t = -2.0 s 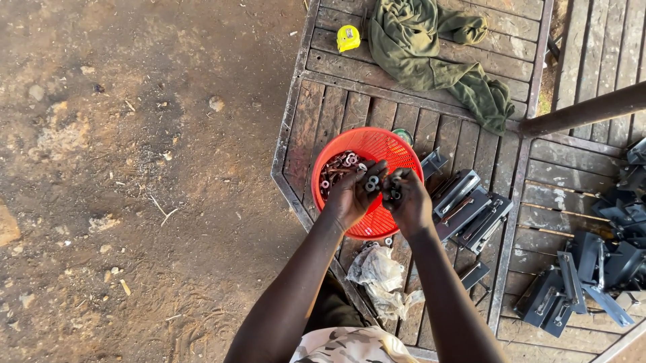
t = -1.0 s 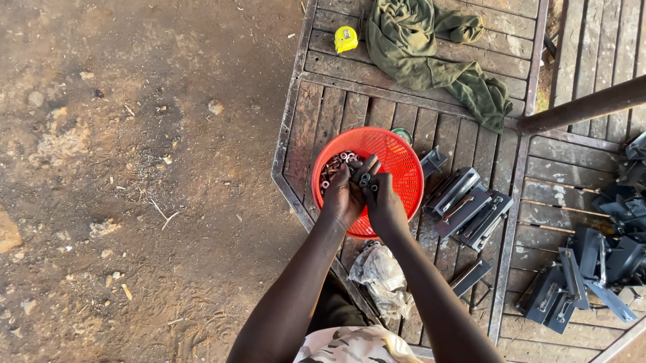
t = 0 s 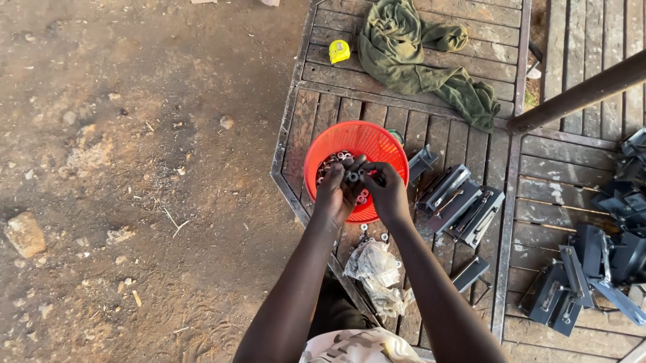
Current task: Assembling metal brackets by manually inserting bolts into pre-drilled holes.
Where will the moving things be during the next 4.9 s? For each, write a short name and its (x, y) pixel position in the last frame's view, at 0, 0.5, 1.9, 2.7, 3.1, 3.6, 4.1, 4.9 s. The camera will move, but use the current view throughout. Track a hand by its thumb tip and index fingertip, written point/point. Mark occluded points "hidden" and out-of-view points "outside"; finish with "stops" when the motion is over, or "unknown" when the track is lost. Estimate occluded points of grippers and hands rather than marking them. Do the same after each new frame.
handful of metal nuts: (371, 184) (393, 201) (506, 297) stops
grey metal bracket with bolts: (452, 207) (452, 207) (452, 207) (460, 205) (462, 208) (468, 263) (458, 273) (440, 283)
left hand: (340, 164)/(351, 163) (362, 166)/(360, 166) (479, 230)/(462, 214) (465, 223)/(446, 202) (470, 232)/(450, 206) (507, 254)/(459, 245) (471, 261)/(459, 266) (463, 268)/(446, 275)
right hand: (362, 174)/(366, 168) (400, 191)/(390, 193) (509, 302)/(514, 289) (533, 298)/(531, 287) (536, 305)/(530, 295) (515, 312)/(505, 297) (493, 306)/(479, 295) (508, 313)/(500, 310)

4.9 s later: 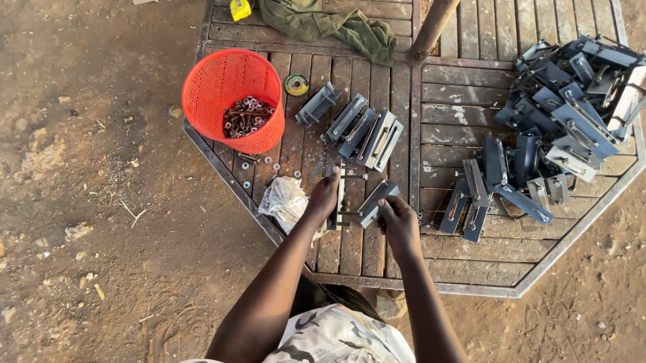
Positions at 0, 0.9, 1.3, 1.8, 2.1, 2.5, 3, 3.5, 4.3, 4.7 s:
grey metal bracket with bolts: (338, 198) (370, 196) (370, 193) (370, 197) (371, 197) (371, 197) (372, 198) (377, 200) (372, 203) (372, 194)
left hand: (341, 168)/(343, 189) (374, 185)/(370, 190) (373, 184)/(367, 191) (373, 189)/(368, 194) (376, 193)/(368, 195) (375, 191)/(369, 194) (375, 190)/(368, 194) (381, 194)/(373, 195) (375, 194)/(369, 202) (377, 188)/(369, 196)
right hand: (381, 201)/(377, 202) (391, 190)/(396, 180) (389, 193)/(394, 183) (393, 195)/(394, 187) (396, 195)/(391, 197) (398, 192)/(388, 195) (399, 195)/(396, 197) (402, 198)/(404, 196) (402, 199)/(397, 199) (399, 189)/(393, 187)

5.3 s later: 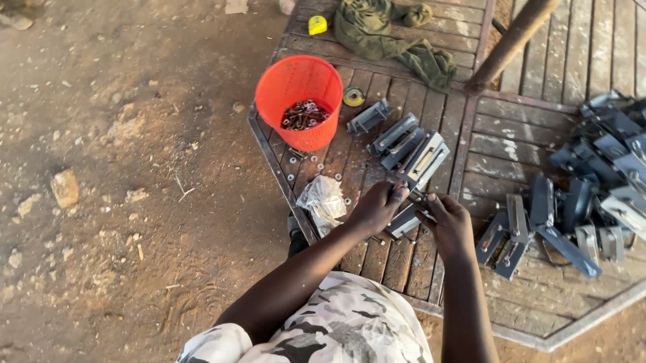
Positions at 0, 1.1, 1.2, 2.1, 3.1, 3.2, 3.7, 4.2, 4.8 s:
grey metal bracket with bolts: (400, 200) (402, 197) (403, 197) (399, 199) (406, 196) (406, 196) (409, 203) (455, 211) (540, 211)
grey metal bracket with bolts: (404, 221) (404, 221) (404, 221) (404, 221) (404, 221) (404, 221) (404, 221) (404, 221) (421, 218)
left hand: (408, 189)/(399, 197) (408, 192)/(398, 197) (409, 193)/(399, 197) (403, 190)/(398, 204) (409, 185)/(403, 198) (408, 185)/(404, 200) (412, 190)/(403, 202) (438, 191)/(416, 201) (435, 227)/(425, 189)
right hand: (430, 196)/(424, 197) (431, 192)/(419, 197) (433, 192)/(419, 198) (411, 195)/(416, 191) (433, 190)/(421, 190) (426, 197)/(424, 198) (441, 196)/(441, 199) (442, 221)/(449, 225) (502, 225)/(515, 217)

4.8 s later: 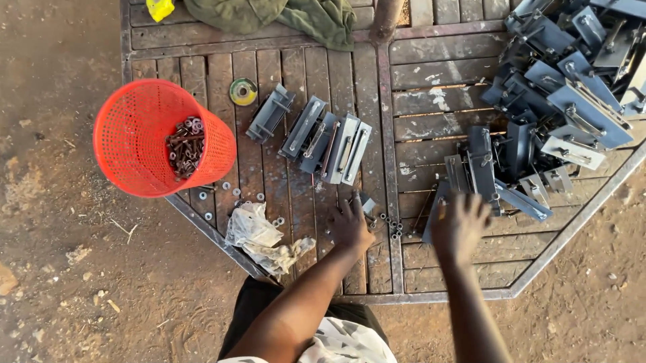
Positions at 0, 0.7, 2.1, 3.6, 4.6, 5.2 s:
grey metal bracket with bolts: (363, 211) (345, 215) (328, 194) (333, 192) (329, 189) (330, 184)
left hand: (373, 233)/(352, 193) (339, 191)/(339, 198) (278, 207)/(296, 205) (291, 208)/(306, 202) (288, 209)/(306, 205) (297, 199)/(316, 204)
right hand: (442, 205)/(454, 194) (395, 231)/(401, 213) (348, 242)/(349, 237) (343, 244)/(339, 264) (337, 252)/(335, 258) (371, 241)/(376, 232)

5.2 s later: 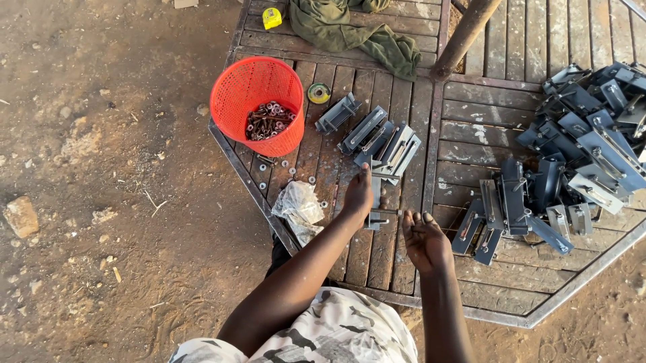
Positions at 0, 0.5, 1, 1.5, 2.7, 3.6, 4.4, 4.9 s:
grey metal bracket with bolts: (370, 188) (367, 185) (361, 185) (364, 186) (369, 185) (365, 193) (380, 199) (383, 196)
left hand: (367, 166)/(374, 182) (358, 163)/(367, 179) (356, 163)/(360, 180) (364, 165)/(365, 182) (364, 162)/(370, 178) (361, 171)/(367, 189) (375, 178)/(380, 192) (381, 177)/(383, 189)
right hand: (416, 224)/(422, 215) (412, 222)/(412, 213) (394, 220)/(392, 210) (386, 218)/(390, 214) (391, 206)/(391, 225) (418, 218)/(424, 209) (411, 200)/(415, 193) (418, 198)/(417, 194)

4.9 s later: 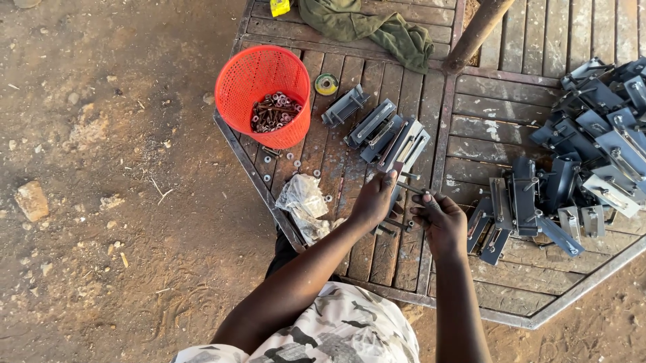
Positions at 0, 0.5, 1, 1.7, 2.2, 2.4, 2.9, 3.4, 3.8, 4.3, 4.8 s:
left hand: (388, 173)/(390, 186) (388, 176)/(391, 190) (388, 173)/(390, 188) (389, 180)/(391, 194) (392, 182)/(391, 191) (402, 171)/(398, 185) (398, 170)/(396, 184) (393, 180)/(389, 194) (405, 177)/(395, 191) (410, 179)/(398, 192) (412, 175)/(399, 190)
right hand: (426, 197)/(425, 193) (440, 191)/(427, 198) (428, 197)/(424, 197) (433, 187)/(413, 213) (446, 199)/(417, 218) (446, 235)/(441, 240) (443, 243)/(444, 250) (425, 199)/(436, 195) (414, 181)/(420, 174) (417, 182)/(423, 191) (421, 183)/(425, 174)

